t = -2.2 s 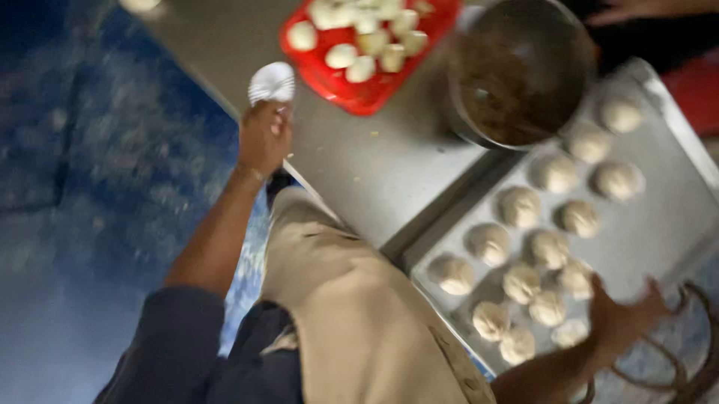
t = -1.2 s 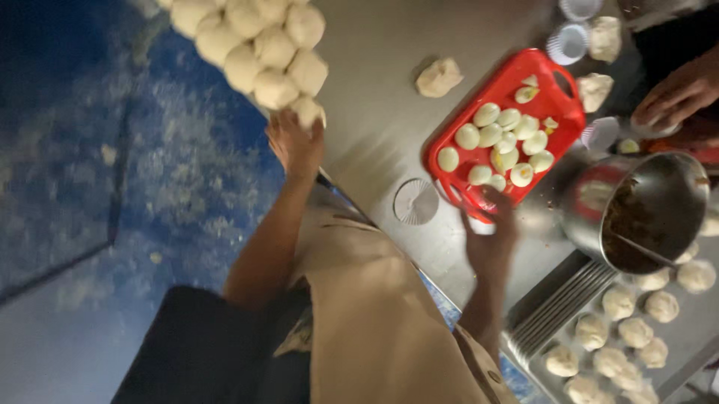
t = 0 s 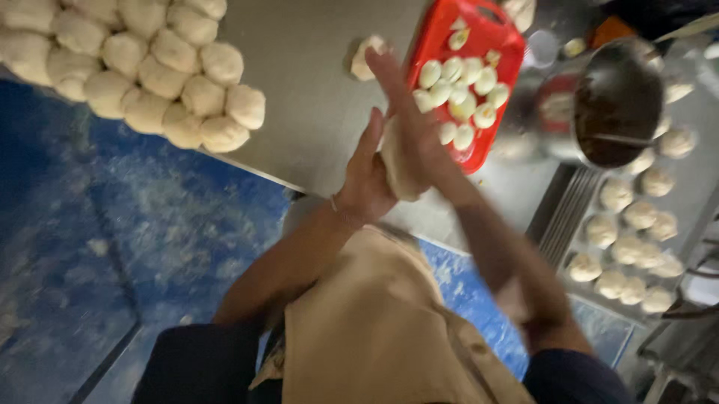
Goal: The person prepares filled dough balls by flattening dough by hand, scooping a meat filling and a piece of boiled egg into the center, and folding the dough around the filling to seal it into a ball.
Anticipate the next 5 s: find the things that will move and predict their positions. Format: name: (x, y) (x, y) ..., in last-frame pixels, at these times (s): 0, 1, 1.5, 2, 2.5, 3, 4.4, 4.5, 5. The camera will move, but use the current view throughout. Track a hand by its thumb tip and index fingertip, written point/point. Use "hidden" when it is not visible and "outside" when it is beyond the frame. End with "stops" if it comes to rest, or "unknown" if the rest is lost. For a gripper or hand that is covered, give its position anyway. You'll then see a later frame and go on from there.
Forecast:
piece of bun dough: (401, 157) (419, 193) (434, 205) (447, 215) (545, 230) hidden hidden (568, 215) (578, 212)
left hand: (371, 109)/(420, 96) (389, 105)/(467, 121) (403, 123)/(455, 130) (428, 137)/(495, 131) (519, 168)/(588, 175) (518, 177)/(577, 186) (566, 169)/(617, 184) (559, 146)/(609, 177) (585, 171)/(607, 159)
right hand: (392, 127)/(376, 44) (425, 229)/(428, 102) (394, 190)/(440, 97) (444, 290)/(468, 178) (577, 288)/(613, 171) (627, 270)/(635, 183) (582, 207)/(618, 151) (681, 222)/(671, 154) (573, 224)/(562, 200)

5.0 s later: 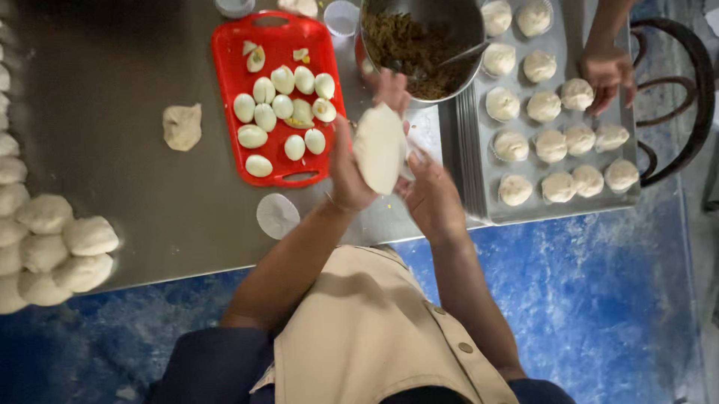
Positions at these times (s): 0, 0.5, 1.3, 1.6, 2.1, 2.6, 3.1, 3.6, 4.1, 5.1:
piece of bun dough: (380, 148) (443, 206) (518, 182) (503, 165) (427, 143) (384, 160) (365, 149) (376, 109) (380, 110) (406, 104)
metal spoon: hidden hidden (492, 54) (492, 54) (492, 54) (451, 60) (427, 63) (421, 49) (429, 66) hidden
left hand: (334, 114)/(387, 74) (466, 253)/(501, 154) (563, 254)/(615, 171) (561, 267)/(604, 124) (401, 146)/(401, 138) (377, 159)/(373, 147) (355, 140)/(356, 133) (373, 99)/(373, 91) (381, 115)/(372, 96) (374, 99)/(397, 88)
right hand: (418, 151)/(411, 131) (440, 158)/(423, 135) (493, 116)/(482, 101) (509, 135)/(498, 122) (451, 151)/(448, 116) (396, 71)/(397, 46) (451, 67)/(443, 67) (444, 79)/(435, 73) (431, 90)/(421, 84) (462, 130)/(451, 111)

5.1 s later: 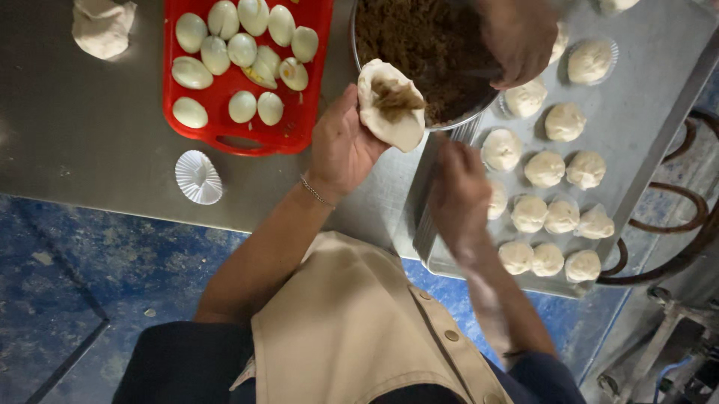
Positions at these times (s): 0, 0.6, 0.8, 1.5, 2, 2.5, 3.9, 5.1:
piece of bun dough: (391, 104) (366, 111) (361, 116) (367, 119) (365, 124) (369, 123) (381, 124) (390, 81)
metal spoon: hidden (417, 113) (457, 104) (453, 89) (451, 80) (445, 92) (436, 135) (450, 81)
left hand: (350, 88)/(390, 74) (340, 95)/(360, 80) (332, 97)/(353, 82) (333, 100)/(359, 91) (346, 112)/(362, 98) (346, 110)/(363, 97) (377, 114)/(377, 92) (361, 65)/(381, 51)
right hand: (446, 162)/(441, 135) (439, 166)/(436, 140) (470, 154)/(467, 122) (448, 91)/(448, 92) (477, 97)/(467, 93) (465, 102)/(453, 103) (469, 146)/(468, 133) (476, 118)/(472, 104)

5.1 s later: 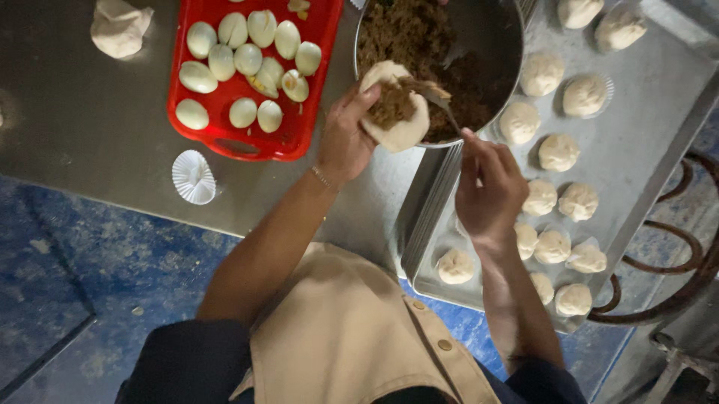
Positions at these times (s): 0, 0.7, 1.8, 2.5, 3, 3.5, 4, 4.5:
piece of bun dough: (393, 105) (362, 124) (384, 132) (349, 130) (368, 128) (377, 128) (373, 125) (387, 120)
metal spoon: (447, 110) (439, 111) (463, 128) (457, 111) (454, 103) (469, 103) (464, 91) (441, 140)
left hand: (367, 88)/(387, 78) (334, 103)/(357, 99) (386, 121)/(386, 106) (334, 123)/(340, 99) (373, 147)/(359, 100) (368, 125)/(373, 99) (363, 126)/(368, 101) (419, 132)/(384, 94)
right hand: (471, 148)/(468, 135) (457, 111)/(449, 107) (497, 162)/(493, 156) (460, 89)/(459, 84) (479, 103)/(475, 98) (499, 115)/(493, 109) (491, 107)/(487, 101) (470, 159)/(471, 155)

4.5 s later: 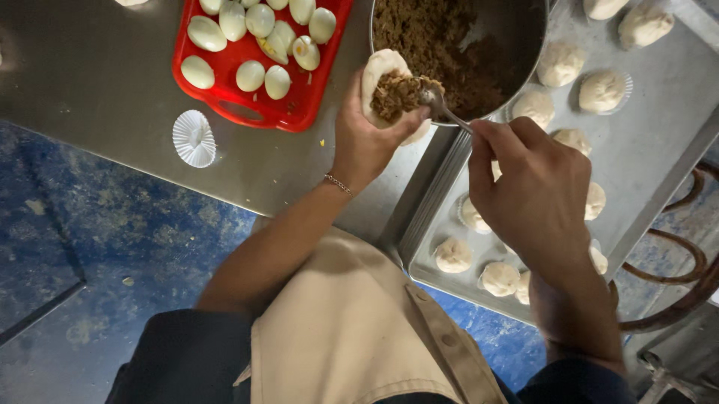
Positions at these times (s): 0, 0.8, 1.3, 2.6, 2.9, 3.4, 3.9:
piece of bun dough: (394, 95) (392, 116) (361, 114) (148, 119) (117, 97) (139, 54) (149, 48)
metal spoon: (449, 114) (436, 136) (471, 121) hidden hidden hidden hidden
piece of boiled egg: hidden hidden hidden outside outside (285, 9) (281, 29)
left hand: (426, 110)/(393, 69) (395, 134)/(389, 82) (360, 116)/(353, 80) (125, 128)/(133, 90) (81, 98)/(114, 67) (104, 45)/(139, 27) (115, 30)/(147, 18)
right hand: (477, 136)/(478, 132) (474, 162)/(471, 153) (508, 146)/(513, 144) (306, 15)/(313, 10) (284, 5)/(309, 11) (284, 5)/(313, 22) (291, 29)/(303, 30)

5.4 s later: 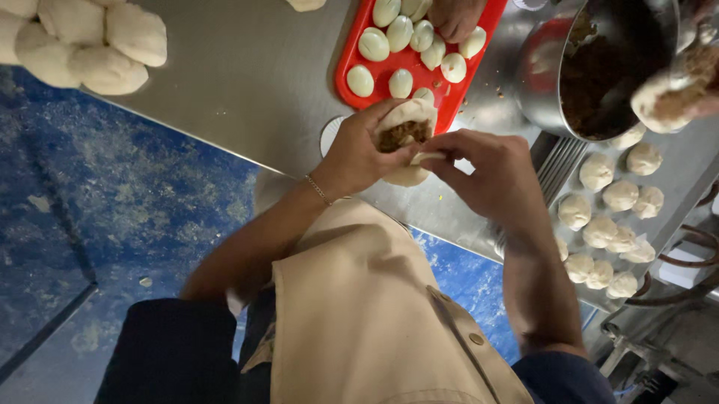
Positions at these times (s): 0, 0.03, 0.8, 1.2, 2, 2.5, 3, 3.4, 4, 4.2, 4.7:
piece of bun dough: (406, 139) (406, 141) (409, 137) (409, 134) (476, 175) (514, 190) (527, 197) (547, 175) (554, 131) (544, 129) (547, 123)
piece of boiled egg: (427, 157) (428, 158) (416, 132) (418, 134) (499, 188) (536, 210) (561, 218) hidden hidden hidden hidden
left hand: (418, 150)/(413, 106) (420, 152)/(414, 108) (421, 133)/(415, 100) (419, 134)/(407, 100) (490, 185)/(490, 149) (526, 208)/(522, 164) (547, 209)/(561, 176) (559, 186)/(574, 159) (573, 143)/(577, 98) (566, 143)/(585, 98) (566, 134)/(589, 102)
right hand: (425, 162)/(428, 144) (426, 159)/(431, 142) (430, 163)/(434, 143) (424, 182)/(449, 143) (500, 195)/(512, 178) (535, 211)/(551, 184) (535, 207)/(551, 188) (558, 190)/(576, 168) (564, 157)/(579, 147) (551, 147)/(577, 133) (549, 146)/(591, 115)

